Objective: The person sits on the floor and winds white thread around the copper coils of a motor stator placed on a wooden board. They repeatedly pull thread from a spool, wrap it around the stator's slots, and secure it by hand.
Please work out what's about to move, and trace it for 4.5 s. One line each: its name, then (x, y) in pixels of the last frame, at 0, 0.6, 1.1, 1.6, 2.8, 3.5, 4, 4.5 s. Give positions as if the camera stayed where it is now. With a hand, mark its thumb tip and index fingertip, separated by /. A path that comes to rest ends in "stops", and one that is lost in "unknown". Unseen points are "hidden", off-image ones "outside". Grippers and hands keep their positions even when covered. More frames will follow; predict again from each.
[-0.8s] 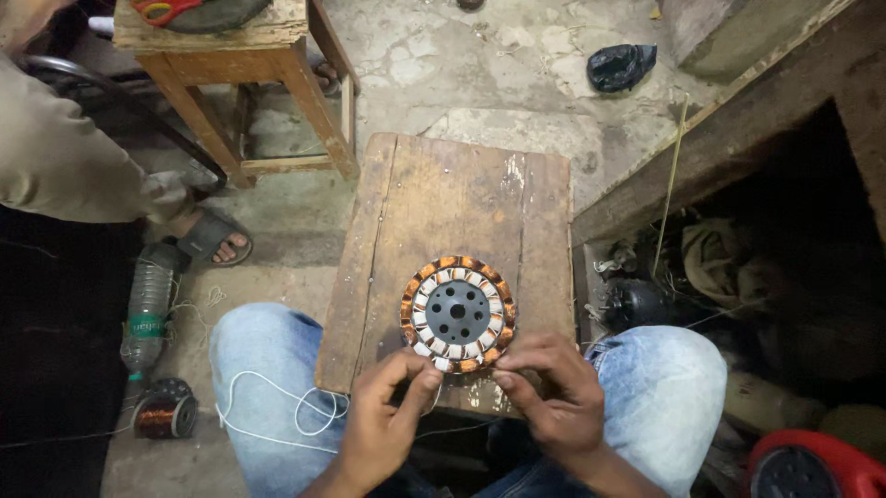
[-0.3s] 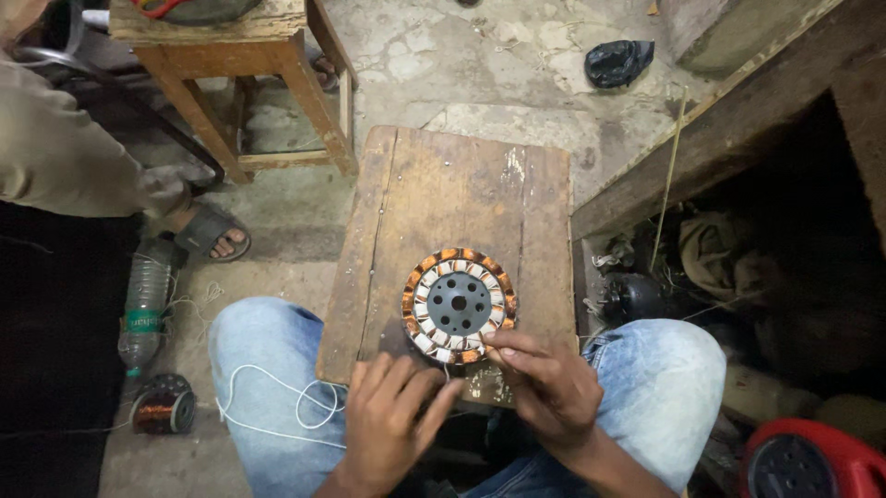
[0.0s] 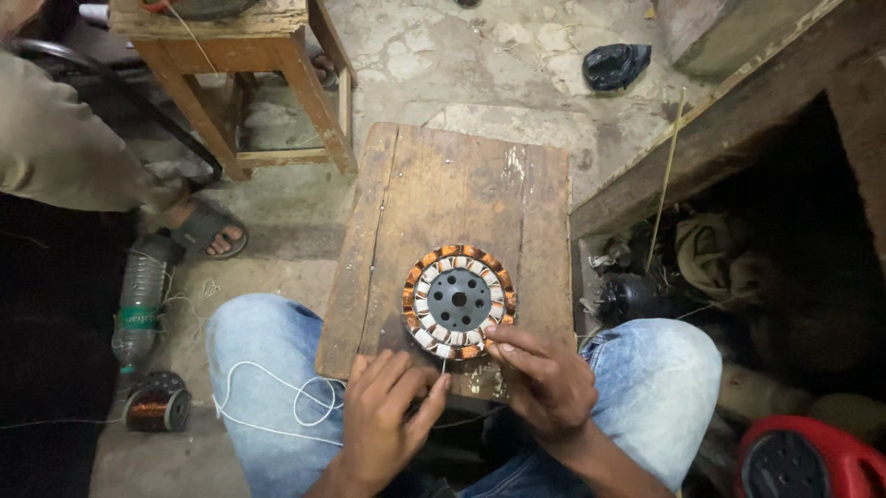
white thread: (313, 403) (311, 405) (309, 407) (305, 408) (304, 408) (309, 418) (314, 419) (383, 421)
left hand: (447, 382)/(433, 384) (443, 385)/(431, 390) (443, 386)/(428, 391) (440, 387)/(423, 392) (429, 381)/(419, 384) (421, 388)/(435, 365) (454, 443)/(447, 431) outside/(477, 475)
right hand: (489, 350)/(505, 348) (484, 352)/(502, 351) (474, 366)/(493, 366) (485, 375)/(501, 376) (489, 371)/(505, 364) (478, 344)/(478, 331) (482, 371)/(484, 359) outside/(532, 471)

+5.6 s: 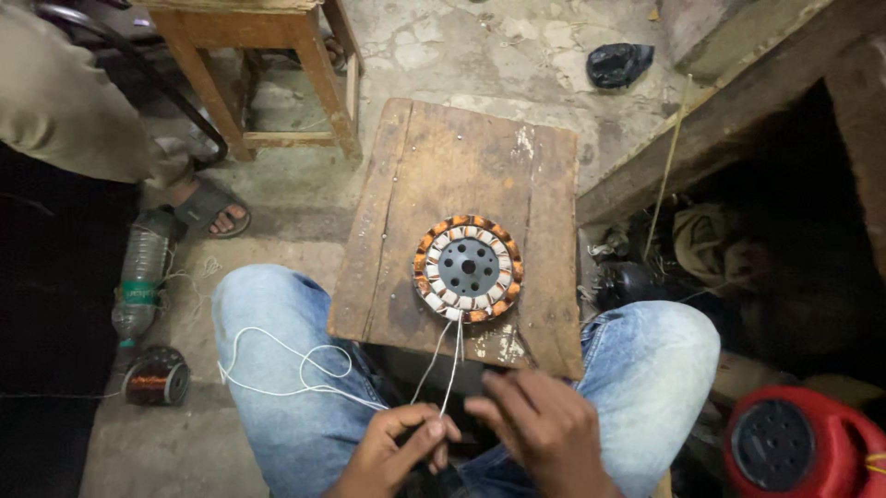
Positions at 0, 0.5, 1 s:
left hand: (439, 427)/(450, 440) (438, 410)/(450, 419) (452, 413)/(460, 424)
right hand: (476, 405)/(491, 382) (476, 487)/(474, 475) (459, 387)/(465, 366)

